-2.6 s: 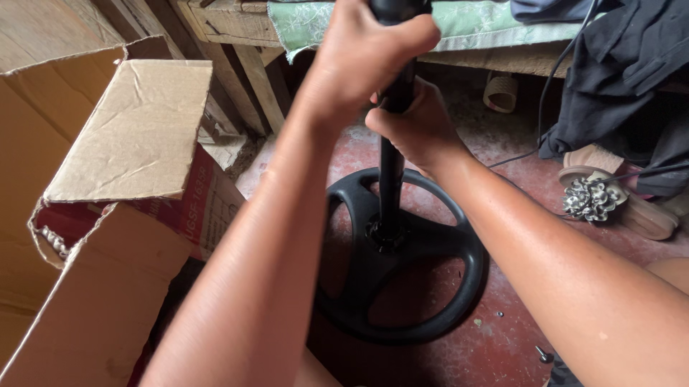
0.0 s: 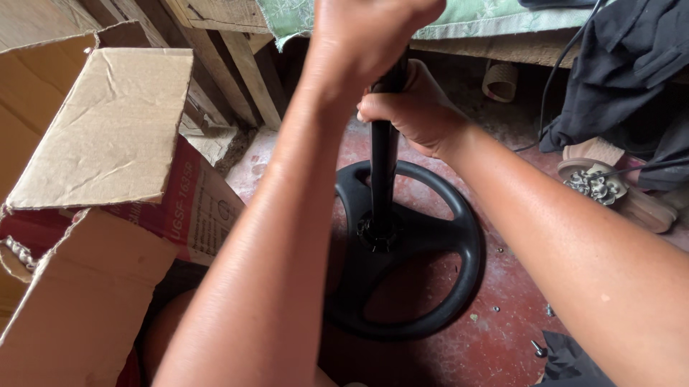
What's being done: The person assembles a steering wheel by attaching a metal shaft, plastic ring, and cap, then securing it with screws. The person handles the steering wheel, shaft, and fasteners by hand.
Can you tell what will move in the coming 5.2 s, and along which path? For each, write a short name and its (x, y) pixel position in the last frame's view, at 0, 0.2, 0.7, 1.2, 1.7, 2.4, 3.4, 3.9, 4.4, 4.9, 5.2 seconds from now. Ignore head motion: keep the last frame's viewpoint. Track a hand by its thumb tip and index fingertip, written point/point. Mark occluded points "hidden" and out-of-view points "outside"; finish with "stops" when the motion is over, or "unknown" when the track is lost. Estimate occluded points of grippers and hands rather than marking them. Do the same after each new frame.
black metal shaft: (384, 134) (383, 111) (365, 118) (339, 103) (318, 95) (317, 87) (310, 74) (315, 77) (350, 96) (394, 119) (400, 115)
left hand: (439, 0)/(421, 13) (407, 24)/(409, 25) (398, 65)/(375, 26) (372, 80)/(383, 52) (337, 66)/(320, 39) (354, 74)/(281, 36) (366, 77)/(308, 36) (375, 83)/(323, 40) (395, 103)/(340, 70) (393, 127)/(366, 116) (388, 130)/(356, 116)
right hand: (359, 111)/(366, 102) (364, 121)/(374, 105) (344, 89)/(352, 84) (362, 150)/(366, 106) (354, 145)/(372, 118) (350, 144)/(372, 110) (355, 146)/(370, 114) (358, 148)/(372, 113) (344, 148)/(363, 107) (357, 167)/(361, 144) (360, 171)/(364, 152)

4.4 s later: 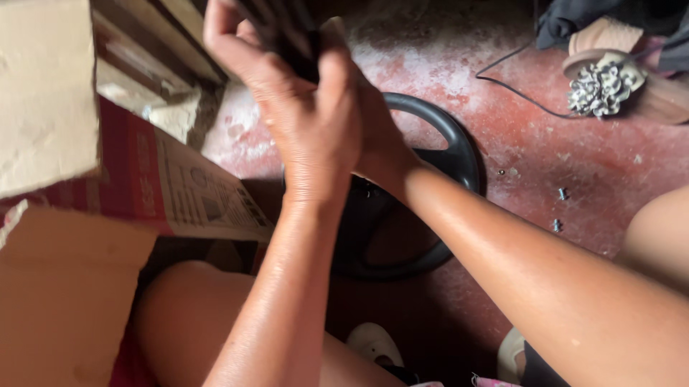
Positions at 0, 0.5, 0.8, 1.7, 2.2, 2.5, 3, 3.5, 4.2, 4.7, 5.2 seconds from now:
black metal shaft: (296, 43) (303, 86) (301, 85) (290, 22) (274, 16) (270, 15) (268, 15) (284, 74) (310, 97) (308, 92) (308, 92)
left hand: (331, 42)/(243, 9) (334, 75)/(294, 68) (329, 80)/(283, 69) (318, 3)/outside outside outside outside (339, 86)/(273, 47) (344, 105)/(319, 88) (368, 231)/(338, 201) (195, 186)/(190, 172)
right hand: (293, 111)/(306, 54) (316, 130)/(318, 100) (322, 134)/(324, 109) (306, 103)/(313, 81) (293, 99)/(300, 79) (296, 91)/(300, 78) (289, 87)/(293, 79) (411, 123)/(407, 103) (451, 219)/(450, 207) (432, 209)/(431, 200) (418, 214)/(411, 211)

